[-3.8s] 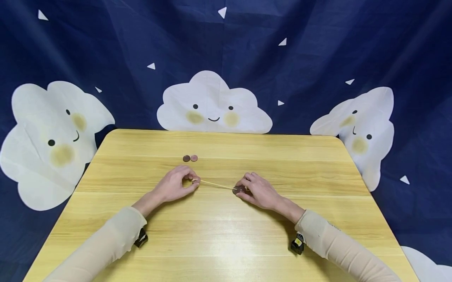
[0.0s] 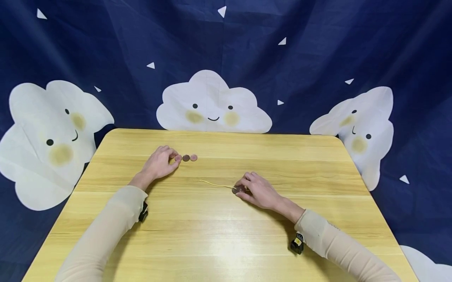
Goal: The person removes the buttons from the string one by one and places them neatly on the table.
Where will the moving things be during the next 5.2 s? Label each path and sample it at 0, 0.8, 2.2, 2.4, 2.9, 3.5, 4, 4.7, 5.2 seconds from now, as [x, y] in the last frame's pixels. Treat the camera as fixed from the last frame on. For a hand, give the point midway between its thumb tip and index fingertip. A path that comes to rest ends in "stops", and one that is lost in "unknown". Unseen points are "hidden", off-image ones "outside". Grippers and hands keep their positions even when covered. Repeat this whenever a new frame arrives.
yellow string: [215, 185] [215, 185] [227, 186] [229, 187] [230, 188] [230, 188] [228, 187] stops
left hand: [176, 159] [199, 169] [230, 190] [229, 190] [229, 191] [228, 191] [233, 192] stops

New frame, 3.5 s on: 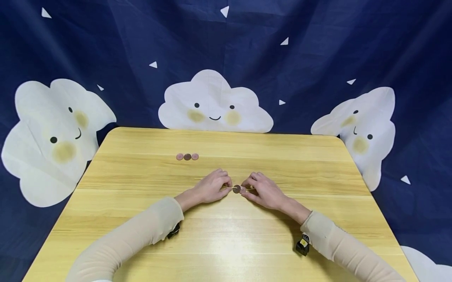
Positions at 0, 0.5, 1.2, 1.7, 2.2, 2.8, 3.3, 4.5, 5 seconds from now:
dark brown button: [237, 189] [237, 189] [237, 189] [235, 189] [231, 188] [224, 186] [218, 185] [202, 181] [199, 181]
yellow string: [232, 187] [229, 186] [230, 187] [227, 186] [224, 186] [219, 185] [223, 187] [220, 185] [219, 185]
left hand: [229, 190] [234, 191] [236, 192] [234, 191] [230, 190] [223, 190] [217, 189] [201, 184] [197, 184]

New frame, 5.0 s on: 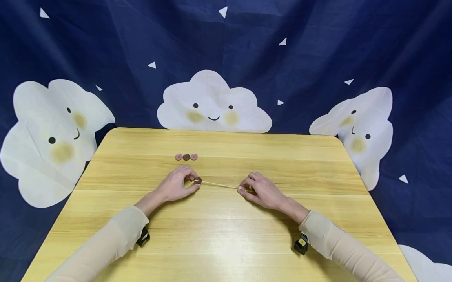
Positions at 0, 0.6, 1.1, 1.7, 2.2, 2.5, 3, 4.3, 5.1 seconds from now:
dark brown button: [198, 181] [198, 182] [199, 182] [201, 182] [199, 181] [196, 180] [189, 178] [171, 160] [169, 157]
left hand: [196, 184] [197, 185] [199, 185] [201, 185] [199, 184] [195, 184] [188, 182] [168, 162] [167, 158]
right hand: [239, 191] [235, 190] [221, 187] [219, 187] [222, 187] stops

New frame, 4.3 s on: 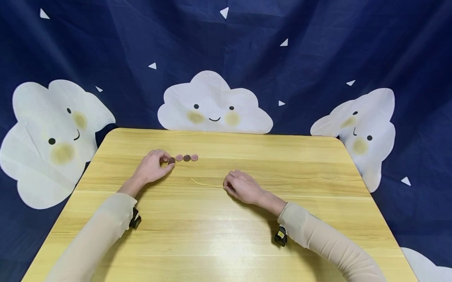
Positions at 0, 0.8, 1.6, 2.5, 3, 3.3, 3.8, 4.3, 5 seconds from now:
yellow string: [213, 186] [214, 186] [214, 186] [213, 186] [217, 187] [219, 187] stops
left hand: [169, 163] [168, 159] [169, 159] [193, 172] [211, 185] [217, 188] stops
right hand: [224, 188] [224, 188] [224, 188] [224, 188] [224, 188] [224, 188] [225, 188] [232, 190] [242, 193]

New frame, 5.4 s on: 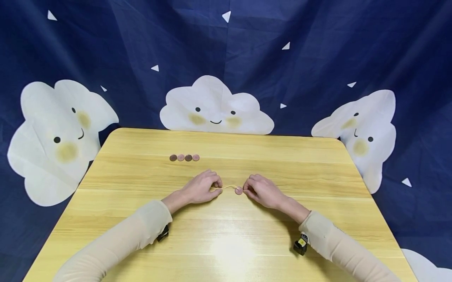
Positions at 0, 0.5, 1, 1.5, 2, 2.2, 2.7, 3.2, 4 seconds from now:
pink button: [239, 191] [239, 191] [238, 190] [237, 190] [231, 188] [229, 187] [225, 186] [219, 185] [209, 182]
left hand: [220, 191] [233, 191] [239, 193] [237, 193] [232, 191] [230, 191] [225, 190] [220, 188] [209, 185]

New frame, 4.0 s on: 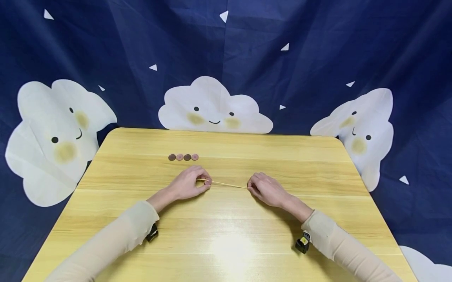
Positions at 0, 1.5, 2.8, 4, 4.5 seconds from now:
pink button: [208, 182] [192, 179] [165, 166] [164, 158] hidden
left hand: [208, 184] [191, 182] [164, 168] [162, 158] unknown

